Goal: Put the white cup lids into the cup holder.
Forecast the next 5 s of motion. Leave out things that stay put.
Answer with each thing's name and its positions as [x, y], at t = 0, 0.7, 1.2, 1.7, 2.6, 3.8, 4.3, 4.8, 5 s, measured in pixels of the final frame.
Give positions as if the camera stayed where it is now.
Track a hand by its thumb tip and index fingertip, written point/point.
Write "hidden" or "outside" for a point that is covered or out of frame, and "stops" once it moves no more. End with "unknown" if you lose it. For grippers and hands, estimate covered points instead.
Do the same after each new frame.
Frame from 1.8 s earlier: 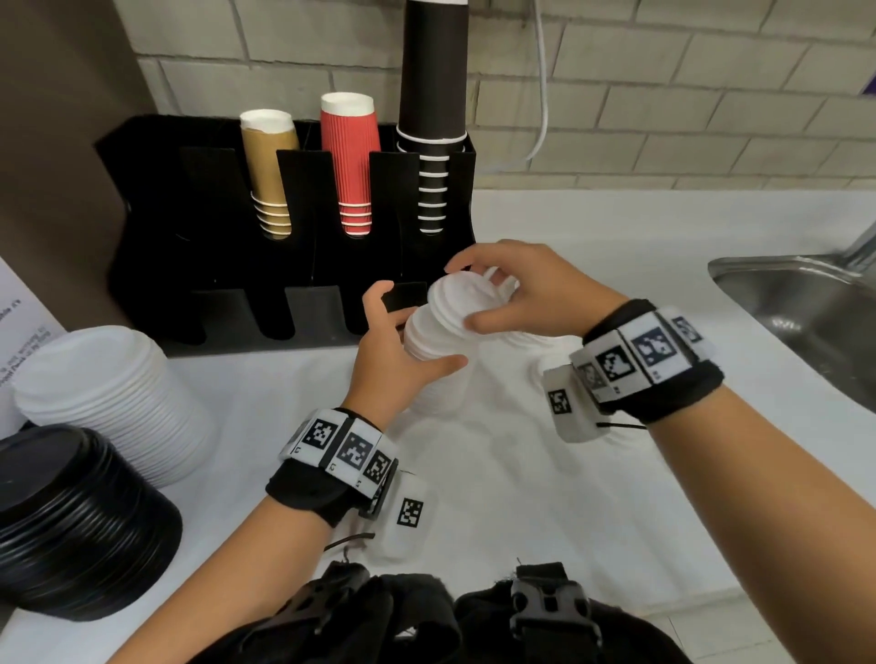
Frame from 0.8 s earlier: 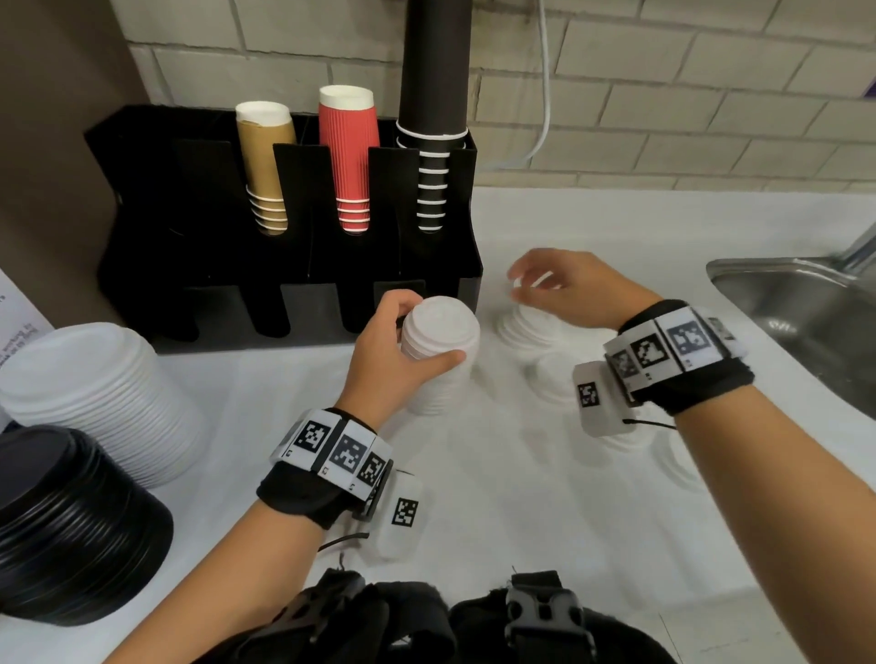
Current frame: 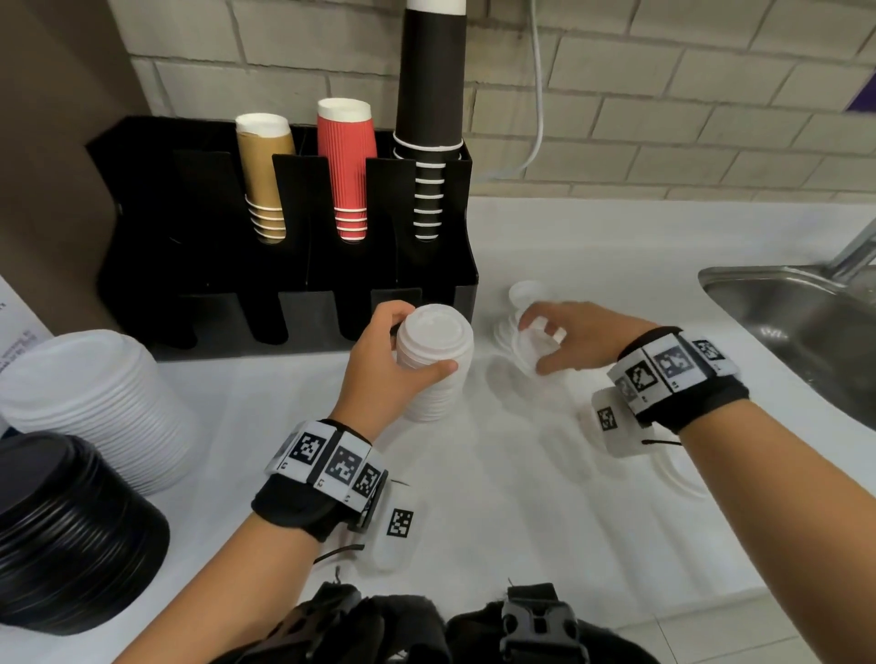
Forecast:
small white lid: [535, 345] [437, 321] [435, 324] [437, 324] hidden hidden hidden hidden hidden
small white lid: [611, 427] [611, 427] [611, 427] [611, 427] [443, 322] stops
small white lid: [680, 468] [680, 468] [680, 468] [680, 468] [680, 468] [680, 468] [633, 474] [581, 442] [514, 343]
left hand: [452, 366]/[419, 316] [456, 362]/[396, 286] [452, 362]/[420, 328] [452, 357]/[423, 326] [458, 362]/[392, 286] [453, 359]/[426, 318] stops
right hand: [535, 372]/[519, 333] [436, 343]/[406, 302] [440, 349]/[433, 289] [609, 458]/[586, 401] [438, 335]/[417, 301] [676, 481]/[659, 432] [634, 501]/[606, 436] [573, 466]/[562, 416] [514, 363]/[510, 325]

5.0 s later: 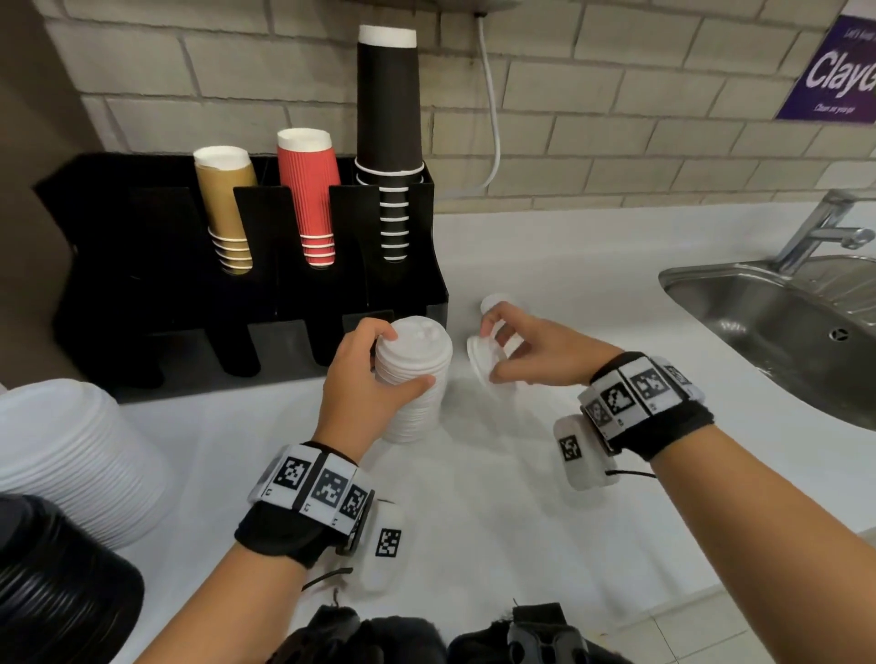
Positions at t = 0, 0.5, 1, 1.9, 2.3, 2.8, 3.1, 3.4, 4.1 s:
small white lid: [486, 361] [415, 328] [409, 340] [408, 339] [408, 339] hidden hidden hidden hidden
small white lid: hidden hidden hidden [488, 343] [500, 306] [413, 327] [410, 331] stops
left hand: [430, 378]/[397, 339] [435, 377]/[379, 310] [431, 380]/[381, 315] [424, 368]/[397, 339] [431, 370]/[399, 322] [432, 374]/[386, 310] [432, 374]/[381, 305] [434, 373]/[393, 314] [427, 366]/[395, 332]
right hand: [488, 379]/[481, 342] [412, 336]/[391, 308] [404, 359]/[385, 322] [488, 345]/[492, 324] [483, 292]/[483, 284] [418, 345]/[394, 318] [415, 358]/[390, 328] [413, 356]/[388, 331] [479, 365]/[473, 337]

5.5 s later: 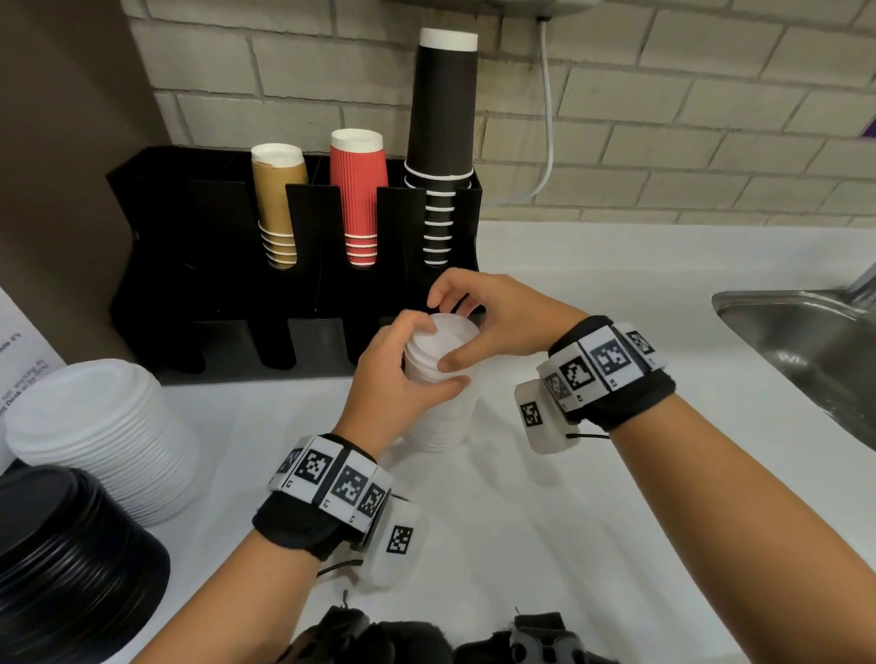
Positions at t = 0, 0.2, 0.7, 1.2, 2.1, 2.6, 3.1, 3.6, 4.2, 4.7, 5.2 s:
tall stack of small white lids: [441, 387] [441, 387] [441, 387] [441, 387] [441, 387] [444, 379] [473, 356] [473, 359] [443, 367] stops
small white lid: [542, 319] [542, 319] [537, 328] [531, 327] [446, 333] [449, 333] [478, 311] [476, 312] hidden hidden hidden
short bunch of white lids: hidden hidden hidden hidden hidden hidden hidden hidden [426, 271] [310, 307] [265, 234]
left hand: [468, 381]/[437, 330] [465, 381]/[439, 338] [464, 381]/[438, 337] [464, 380]/[440, 337] [465, 378]/[405, 295] [444, 442]/[406, 347] [475, 420]/[446, 400] [435, 399]/[405, 375] [373, 304]/[361, 277] [306, 305]/[323, 275] [251, 339]/[277, 342]
right hand: [439, 362]/[429, 310] [507, 274]/[511, 262] [517, 327]/[545, 339] [536, 303]/[540, 307] [432, 348]/[426, 326] [435, 356]/[425, 316] [466, 348]/[460, 291] [464, 346]/[454, 287] [418, 313]/[404, 243] [330, 351]/[301, 275] [283, 283]/[285, 209]

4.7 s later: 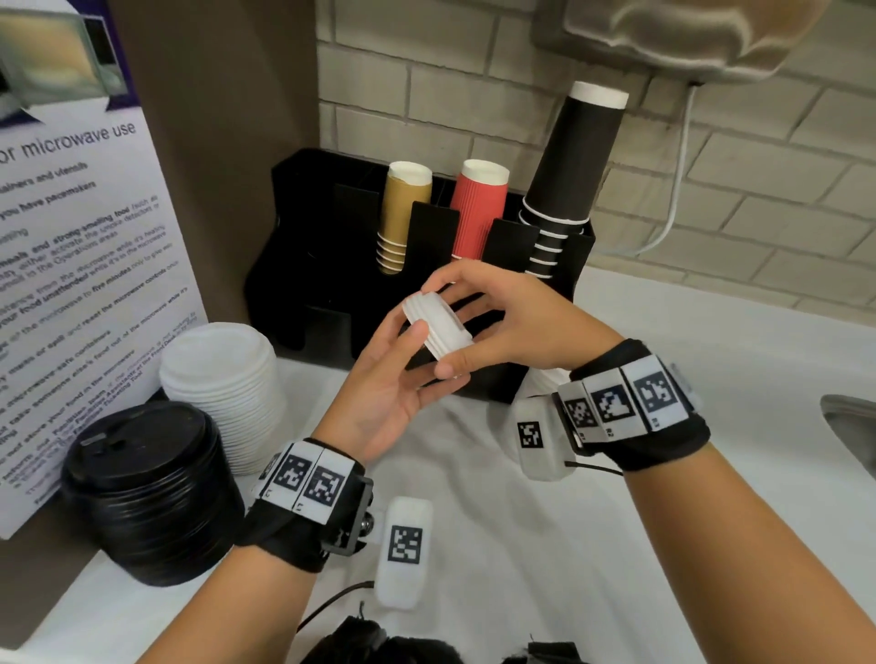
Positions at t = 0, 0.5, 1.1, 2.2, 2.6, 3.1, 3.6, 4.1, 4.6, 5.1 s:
short bunch of white lids: [438, 326] [398, 248] [354, 338] stops
short bunch of white lids: hidden hidden hidden [562, 370] [567, 372] [572, 370] [444, 337] [422, 354] [412, 334] [361, 315]
left hand: [427, 320]/[439, 294] [360, 336]/[379, 342] [359, 376]/[370, 381] [369, 362]/[381, 361] [369, 357]/[380, 356] [378, 354]/[390, 353] [424, 374]/[405, 307] [428, 394]/[416, 318] [427, 387]/[394, 311] [414, 396]/[411, 388]
right hand: [438, 367]/[425, 292] [401, 293]/[418, 228] [368, 352]/[364, 311] [535, 378]/[571, 350] [540, 367]/[559, 347] [542, 383]/[570, 347] [434, 358]/[448, 295] [419, 374]/[422, 317] [407, 356]/[409, 298] [366, 339]/[369, 292]

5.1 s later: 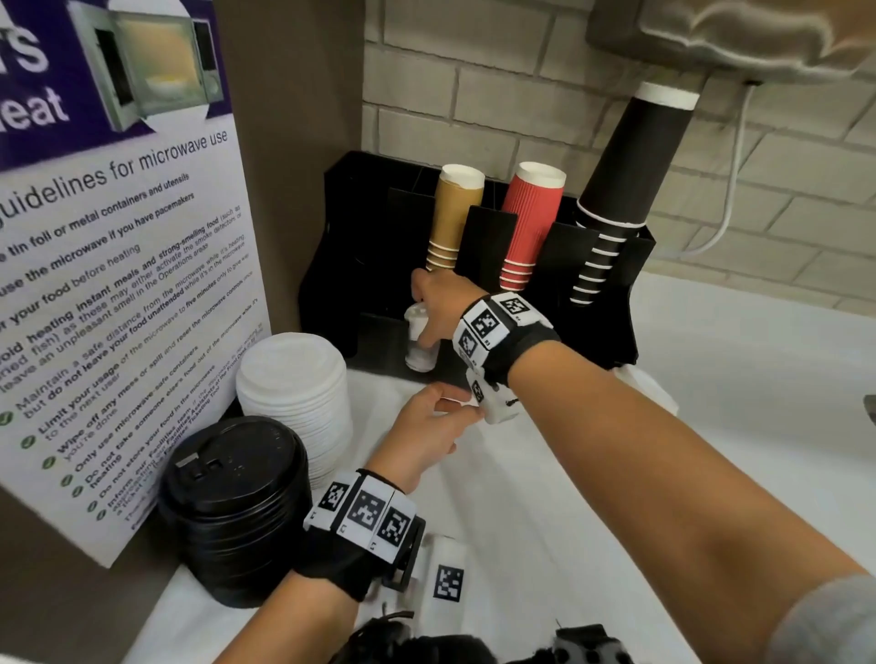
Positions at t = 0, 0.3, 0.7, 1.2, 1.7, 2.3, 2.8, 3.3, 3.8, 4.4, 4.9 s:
short bunch of white lids: [420, 322] [417, 347] [429, 342] stops
short bunch of white lids: hidden hidden hidden [641, 388] [646, 378] [498, 361] [496, 367] [478, 303] [419, 322] [418, 341] [419, 341]
left hand: [480, 404]/[476, 396] [476, 405]/[469, 397] [476, 399]/[474, 392] [487, 395]/[488, 382] [487, 389]/[486, 374] [524, 412]/[483, 313] [528, 421]/[486, 322] [513, 397]/[463, 342] [493, 412]/[473, 398] [492, 411]/[474, 402] [486, 405]/[470, 398]
right hand: [423, 346]/[422, 297] [422, 362]/[418, 329] [448, 307]/[456, 276] [627, 391]/[665, 376] [621, 381]/[657, 366] [484, 386]/[486, 319] [483, 395]/[482, 330] [460, 333]/[467, 272] [429, 346]/[423, 303] [417, 353]/[405, 321] [424, 354]/[403, 324]

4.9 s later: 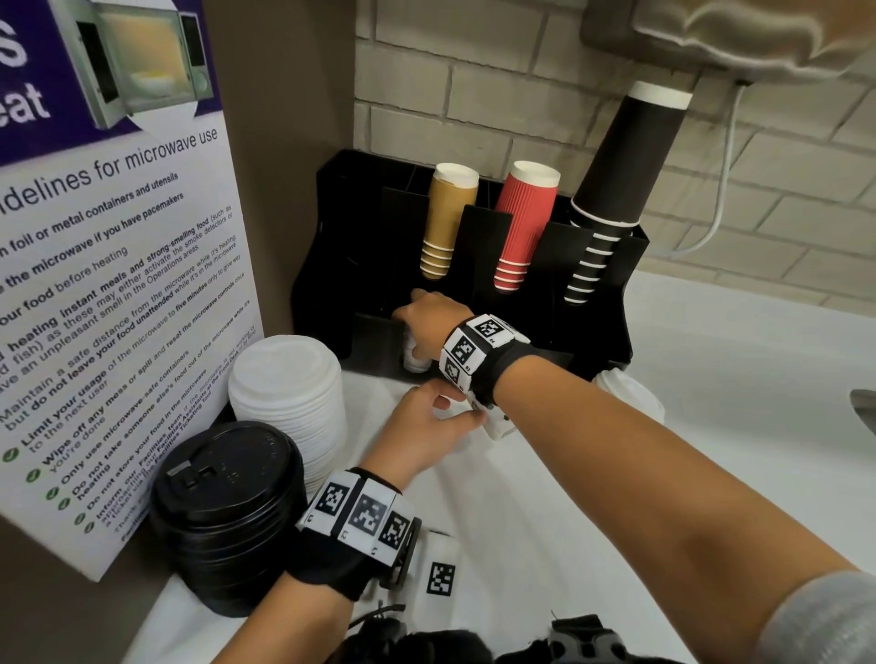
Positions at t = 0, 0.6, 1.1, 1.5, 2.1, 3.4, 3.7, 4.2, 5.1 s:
short bunch of white lids: [413, 342] [430, 332] stops
short bunch of white lids: hidden [631, 393] [623, 391] [574, 355] [496, 371] [417, 308] [414, 322] [429, 317] [429, 317]
left hand: [482, 406]/[466, 399] [472, 395]/[463, 381] [476, 395]/[470, 383] [523, 413]/[497, 339] [515, 413]/[483, 326] [478, 405]/[465, 385] [477, 403]/[464, 385] [482, 400]/[471, 383] [490, 403]/[478, 375]
right hand: [418, 355]/[397, 325] [630, 342]/[634, 336] [591, 407]/[634, 371] [553, 374]/[582, 324] [490, 389]/[484, 329] [425, 333]/[415, 286] [427, 353]/[414, 302] [493, 284]/[508, 257] [583, 401]/[619, 368]

